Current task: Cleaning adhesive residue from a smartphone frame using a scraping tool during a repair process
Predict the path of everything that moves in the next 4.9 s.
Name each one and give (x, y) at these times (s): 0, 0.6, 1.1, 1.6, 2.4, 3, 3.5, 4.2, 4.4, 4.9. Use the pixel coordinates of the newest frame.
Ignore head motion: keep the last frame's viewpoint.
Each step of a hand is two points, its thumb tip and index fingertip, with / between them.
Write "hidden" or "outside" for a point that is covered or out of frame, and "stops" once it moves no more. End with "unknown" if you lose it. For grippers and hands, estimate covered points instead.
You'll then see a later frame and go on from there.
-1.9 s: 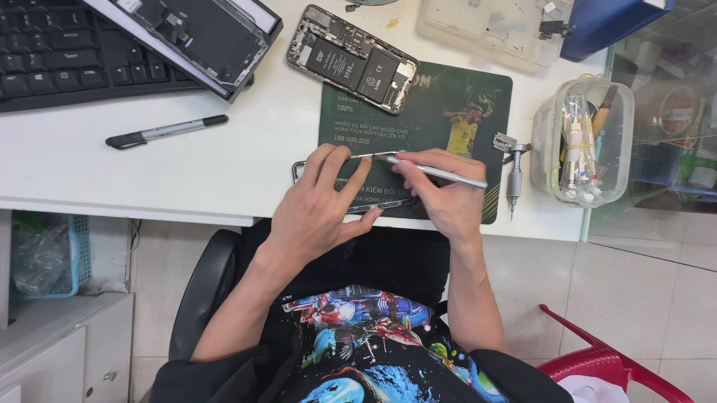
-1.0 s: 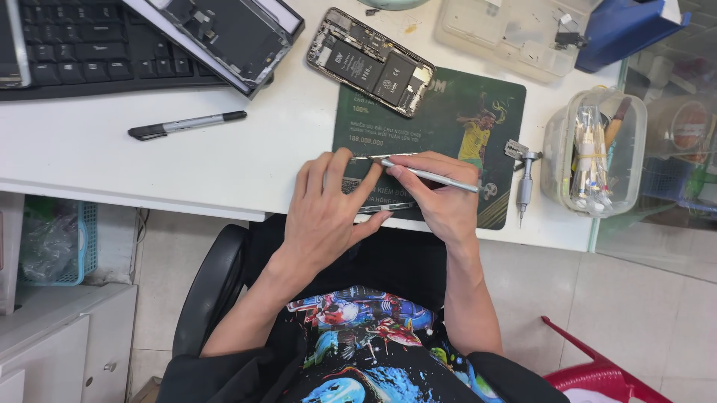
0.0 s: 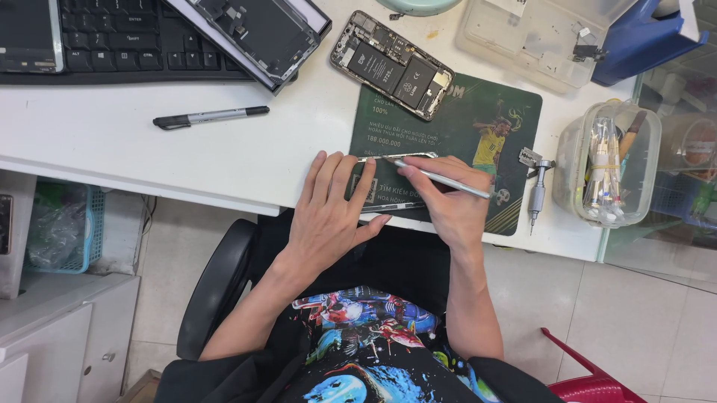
thin rectangular phone bezel frame: (381, 184) (380, 183) (385, 183) (400, 192) (419, 175) stops
silver scraping knife: (437, 177) (432, 177) (415, 177) (506, 194) (463, 175) (464, 172) (458, 172) (450, 163) (458, 165) (452, 163)
left hand: (392, 211)/(372, 159) (381, 215)/(365, 163) (375, 207)/(365, 164) (388, 222)/(393, 173) (394, 201)/(402, 163) stops
right hand: (405, 165)/(406, 159) (402, 167)/(400, 160) (384, 169)/(384, 161) (472, 176)/(489, 172) (452, 175)/(453, 169) (452, 171)/(453, 167) (457, 168)/(454, 161) (448, 158)/(439, 161) (456, 161)/(448, 164) (453, 161)/(446, 162)

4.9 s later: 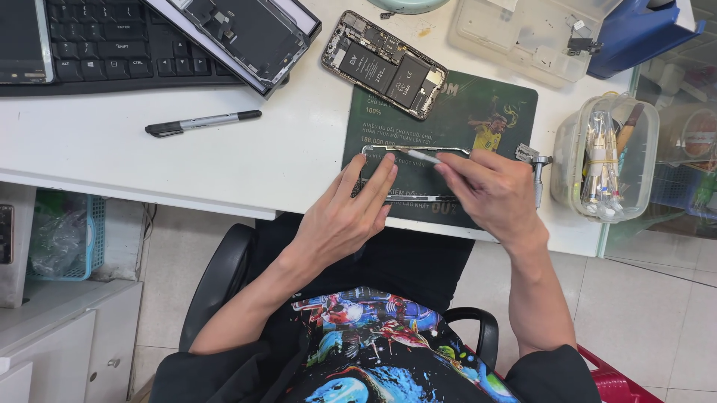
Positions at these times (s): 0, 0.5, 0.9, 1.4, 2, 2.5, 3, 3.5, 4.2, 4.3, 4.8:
silver scraping knife: (446, 165) (447, 165) (438, 162) (434, 161) (428, 160) (449, 160) (415, 146) (447, 131) (456, 167) stops
right hand: (447, 162)/(440, 163) (447, 161)/(440, 166) (440, 160)/(434, 163) (434, 159)/(428, 162) (428, 157)/(423, 162) (447, 157)/(441, 159) (404, 145)/(398, 142) (425, 132)/(419, 133) (452, 163)/(437, 153) stops

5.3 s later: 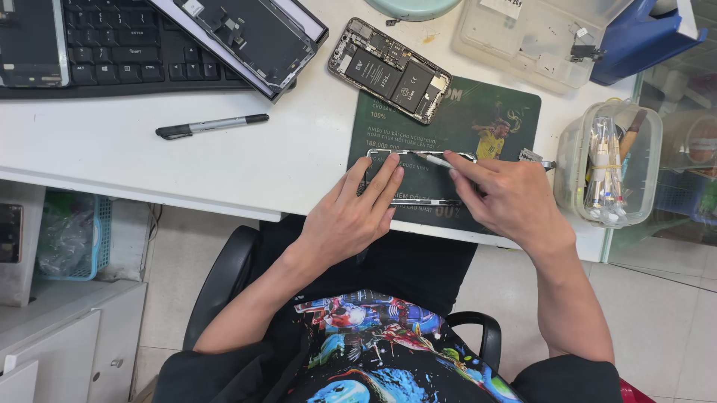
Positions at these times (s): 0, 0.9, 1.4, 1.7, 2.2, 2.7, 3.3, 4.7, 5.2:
silver scraping knife: (462, 170) (467, 172) (460, 171) (462, 171) (488, 173) (494, 174) (513, 176) (465, 169) (426, 165)
right hand: (456, 171)/(442, 161) (461, 170)/(450, 164) (459, 169)/(447, 163) (464, 170)/(451, 164) (482, 173)/(472, 165) (488, 173)/(478, 161) (510, 174)/(498, 164) (463, 167)/(449, 162) (426, 163)/(408, 156)

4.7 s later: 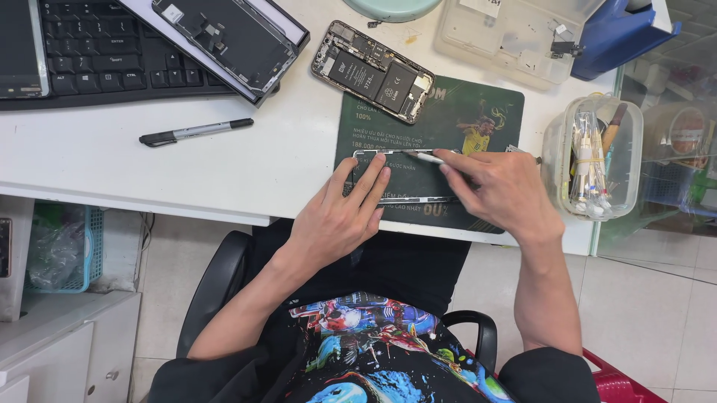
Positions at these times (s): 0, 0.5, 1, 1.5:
silver scraping knife: (453, 166) (413, 163) stops
left hand: (379, 208)/(389, 170) (381, 210)/(386, 170) (381, 210)/(385, 171) (382, 207)/(374, 167)
right hand: (451, 164)/(436, 159) (413, 162)/(395, 155) (412, 161)/(396, 156) (409, 162)/(398, 149)

